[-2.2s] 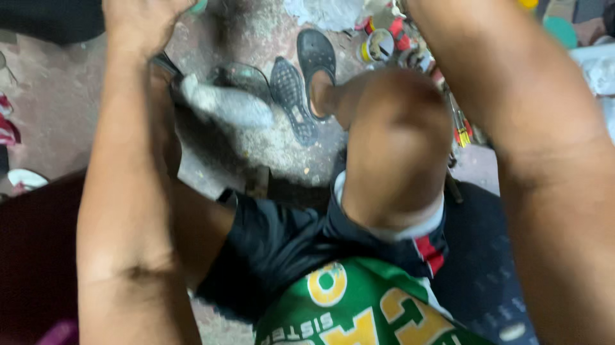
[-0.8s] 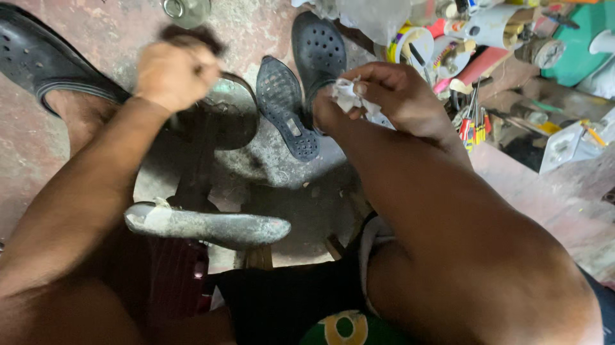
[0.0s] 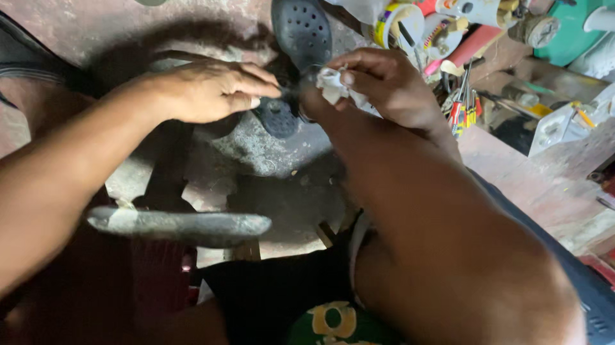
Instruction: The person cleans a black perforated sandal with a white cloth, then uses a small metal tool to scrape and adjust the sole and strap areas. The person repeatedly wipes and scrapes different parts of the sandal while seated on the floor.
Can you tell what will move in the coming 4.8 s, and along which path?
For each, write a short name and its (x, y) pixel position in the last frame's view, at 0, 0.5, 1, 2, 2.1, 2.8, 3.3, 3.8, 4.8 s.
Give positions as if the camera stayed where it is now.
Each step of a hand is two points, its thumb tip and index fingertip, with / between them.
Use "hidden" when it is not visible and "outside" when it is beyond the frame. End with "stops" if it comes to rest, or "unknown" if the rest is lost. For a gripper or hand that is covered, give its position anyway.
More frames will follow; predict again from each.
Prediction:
black perforated sandal sole: (273, 107) (306, 184) hidden outside outside outside outside outside outside
small white cloth: (333, 84) (436, 135) outside outside outside outside outside outside outside
left hand: (257, 104)/(283, 94) (244, 281)/(305, 237) unknown
right hand: (344, 80)/(327, 73) (466, 114)/(435, 107) outside outside outside outside outside outside outside

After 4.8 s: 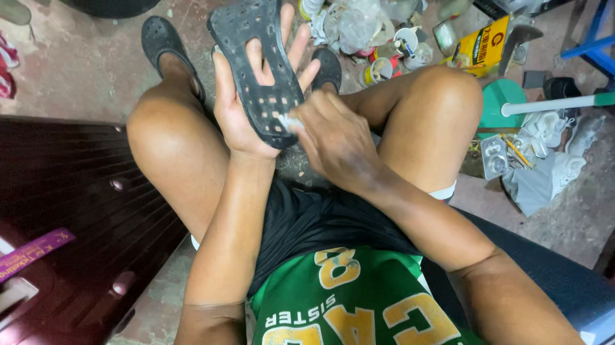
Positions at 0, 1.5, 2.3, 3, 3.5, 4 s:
black perforated sandal sole: (258, 69) (271, 55) (303, 91) (277, 84) (290, 87) (293, 48)
small white cloth: (289, 123) (265, 126) (283, 14) (301, 54) (296, 57) (275, 96)
left hand: (210, 50)/(265, 7) (235, 51)/(281, 25) (270, 78)/(301, 85) (216, 58)/(278, 33) (242, 53)/(304, 47) (246, 61)/(303, 50)
right hand: (291, 125)/(292, 115) (274, 133)/(269, 117) (284, 5)/(298, 5) (313, 53)/(314, 41) (289, 56)/(292, 42) (270, 83)/(268, 69)

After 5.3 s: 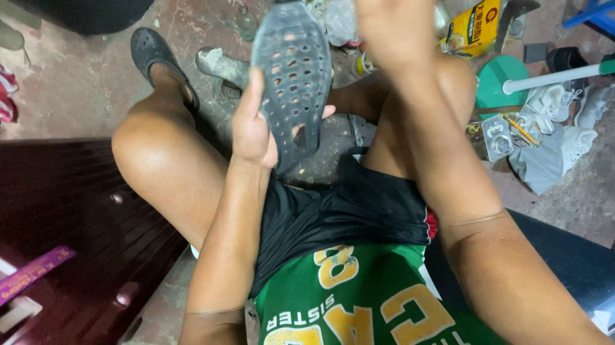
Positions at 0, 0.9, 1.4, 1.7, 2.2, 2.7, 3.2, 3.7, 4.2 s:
black perforated sandal sole: (292, 84) (308, 85) (306, 42) stops
small white cloth: hidden (448, 45) (363, 72) (366, 83) (362, 88) (361, 83) (355, 86) (343, 66) (353, 57)
left hand: (258, 73)/(304, 62) (295, 91)/(294, 91) (302, 67)/(291, 58) (364, 79)/(364, 63) (355, 84)/(357, 80) (353, 81)/(356, 80) (355, 83)/(352, 83) (285, 141)/(282, 138) (208, 81)/(196, 74)

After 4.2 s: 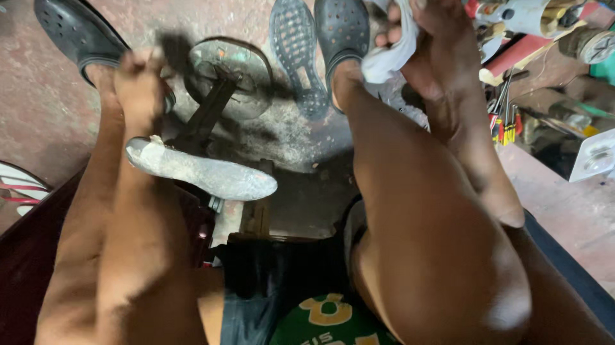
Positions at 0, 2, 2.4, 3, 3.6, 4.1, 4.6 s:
black perforated sandal sole: (297, 56) (297, 56) (297, 56) (297, 56) (297, 56) (321, 69) hidden
small white cloth: (392, 48) hidden (325, 14) (379, 90) (380, 87) (401, 101) (560, 256)
left hand: (165, 57)/(144, 45) (254, 33)/outside outside (262, 24)/(258, 22) (286, 39)/(269, 7) (307, 74)/(300, 62) (251, 75)/(187, 78)

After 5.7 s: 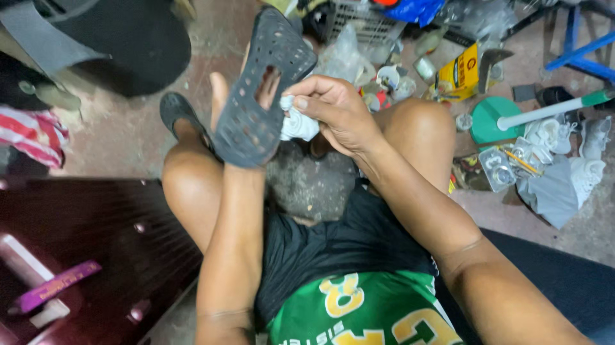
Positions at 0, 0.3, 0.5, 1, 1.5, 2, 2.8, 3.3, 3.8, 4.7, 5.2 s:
black perforated sandal sole: (263, 88) (271, 93) (270, 93) (277, 85) (280, 82) (274, 91) (278, 96) (275, 117) (287, 118) (284, 100) (300, 112)
small white cloth: (298, 122) (300, 122) (308, 82) (285, 117) (259, 158) (296, 152) (284, 121) (278, 107) (294, 113) (323, 123) (308, 38)
left hand: (206, 65)/(261, 33) (197, 99)/(256, 45) (209, 104)/(257, 49) (221, 96)/(259, 40) (243, 94)/(266, 45) (233, 101)/(264, 52) (238, 89)/(280, 74) (249, 89)/(266, 58) (258, 100)/(286, 79) (250, 91)/(283, 81) (274, 96)/(293, 79)
right hand: (301, 105)/(291, 99) (314, 104)/(308, 98) (306, 87)/(305, 79) (278, 144)/(273, 138) (255, 134)/(251, 130) (318, 151)/(310, 150) (267, 99)/(265, 94) (274, 79)/(278, 70) (284, 91)/(286, 82) (322, 104)/(323, 100) (292, 77)/(295, 72)

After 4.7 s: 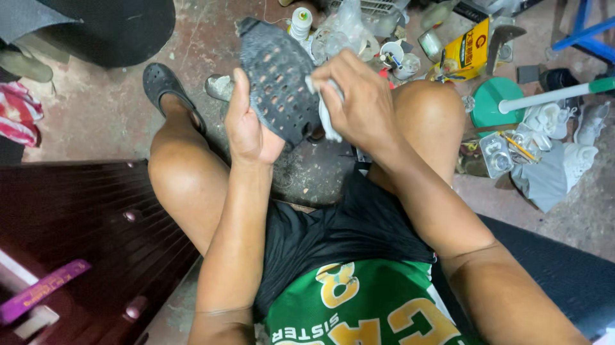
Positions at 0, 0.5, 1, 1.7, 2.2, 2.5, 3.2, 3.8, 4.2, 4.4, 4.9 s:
black perforated sandal sole: (279, 81) (297, 95) (290, 92) (275, 104) (259, 105) (251, 112) (248, 110) (247, 114) (245, 113) (244, 114) (239, 115)
small white cloth: (327, 113) (308, 10) (304, 31) (325, 122) (437, 126) (385, 183) (375, 165) stops
left hand: (240, 72)/(277, 59) (267, 77)/(288, 56) (256, 81)/(280, 67) (240, 83)/(264, 79) (251, 95)/(248, 80) (242, 99)/(242, 88) (236, 96)/(236, 95) (234, 102)/(234, 98) (232, 100)/(234, 98) (231, 102)/(233, 99) (230, 100)/(228, 99)
right hand: (322, 85)/(323, 81) (287, 55)/(290, 48) (306, 49)/(307, 39) (307, 94)/(301, 93) (413, 133)/(411, 128) (369, 183)/(367, 181) (362, 162)/(370, 155) (360, 162)/(366, 155) (367, 156)/(367, 152) (379, 167)/(381, 169) (375, 173)/(381, 175)

